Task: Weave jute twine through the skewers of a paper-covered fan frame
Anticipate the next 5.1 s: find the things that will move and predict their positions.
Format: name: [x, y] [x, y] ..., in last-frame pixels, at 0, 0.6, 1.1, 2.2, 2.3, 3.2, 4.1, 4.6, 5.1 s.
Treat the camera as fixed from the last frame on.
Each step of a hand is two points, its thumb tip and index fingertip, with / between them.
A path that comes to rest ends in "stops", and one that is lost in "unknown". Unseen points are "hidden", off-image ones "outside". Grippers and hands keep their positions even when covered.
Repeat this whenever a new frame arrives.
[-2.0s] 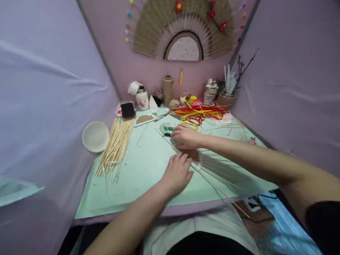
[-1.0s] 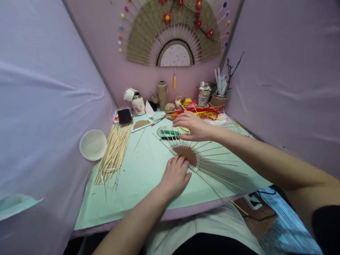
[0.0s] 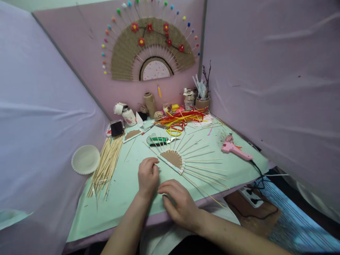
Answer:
short wooden stick: hidden hidden hidden hidden hidden hidden hidden [172, 143] [164, 153]
left hand: [153, 165]/[158, 163] [150, 165]/[156, 163] [152, 165]/[157, 164] [155, 167]/[162, 163] [155, 167]/[162, 162] [158, 169]/[166, 164] [157, 169]/[164, 165] [145, 154]/[148, 153] [146, 152]/[149, 150]
right hand: [166, 197]/[156, 196] [163, 195]/[157, 194] [163, 196]/[157, 195] [162, 196]/[158, 196] [162, 196]/[158, 196] [190, 154]/[186, 153] [211, 122]/[212, 122] [176, 143]/[176, 145] [170, 148]/[168, 151]

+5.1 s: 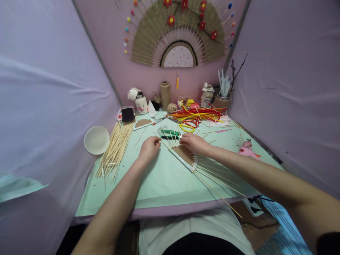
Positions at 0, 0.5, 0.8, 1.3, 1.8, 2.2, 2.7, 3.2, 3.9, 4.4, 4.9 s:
green-handled pliers: [171, 134] [171, 134] [171, 134] [163, 132] [147, 128] stops
left hand: [158, 142]/[161, 141] [161, 137]/[159, 135] [162, 137]/[161, 136] [154, 135]/[151, 137] [144, 131]/[139, 128] [168, 146]/[172, 146] [168, 150]/[175, 149] [170, 150]/[174, 148] [173, 150]/[174, 150] stops
right hand: [183, 142]/[181, 145] [183, 145]/[181, 148] [183, 147]/[181, 150] [179, 154]/[179, 156] [186, 145]/[183, 147] [183, 144]/[179, 146] [184, 145]/[181, 148] [185, 145]/[182, 148] [186, 150]/[185, 150] stops

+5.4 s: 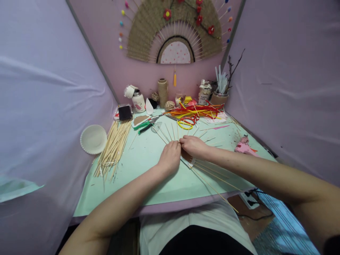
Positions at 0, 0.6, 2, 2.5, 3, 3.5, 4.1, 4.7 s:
right hand: [183, 147]/[184, 149] [183, 149]/[185, 151] [192, 143]/[188, 144] [192, 143]/[189, 145] [192, 144]/[189, 146] [189, 145]/[184, 146] stops

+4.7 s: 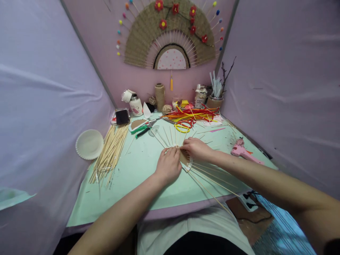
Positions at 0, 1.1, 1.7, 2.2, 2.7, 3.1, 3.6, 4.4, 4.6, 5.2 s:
left hand: [179, 160]/[181, 150] [179, 161]/[181, 152] [179, 161]/[181, 155] [179, 160]/[182, 154] [180, 160]/[182, 153] [181, 160]/[182, 153] [180, 161]/[181, 155] stops
right hand: [186, 150]/[182, 152] [184, 146]/[184, 146] [184, 146]/[184, 148] [184, 147]/[184, 148] [186, 146]/[185, 147] [180, 149]/[181, 150] [177, 127]/[173, 129] [163, 137]/[163, 139] [164, 136]/[164, 138] [166, 130]/[160, 132]

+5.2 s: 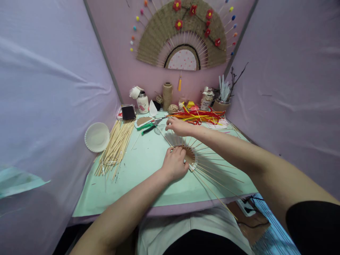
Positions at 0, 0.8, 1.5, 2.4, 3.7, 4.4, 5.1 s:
right hand: [173, 129]/[166, 130] [181, 141]/[175, 139] [180, 138]/[174, 135] [211, 156]/[204, 153] [194, 155]/[190, 155] [188, 146]/[184, 146] [188, 147]/[185, 149]

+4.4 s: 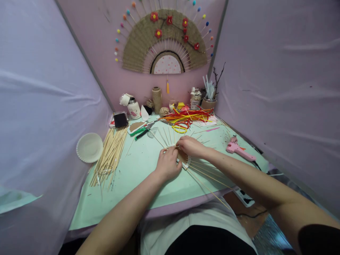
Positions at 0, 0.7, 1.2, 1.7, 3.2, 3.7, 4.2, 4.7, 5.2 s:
left hand: [180, 160]/[180, 154] [180, 160]/[180, 154] [180, 160]/[180, 154] [180, 160]/[180, 154] [165, 151]/[169, 142] stops

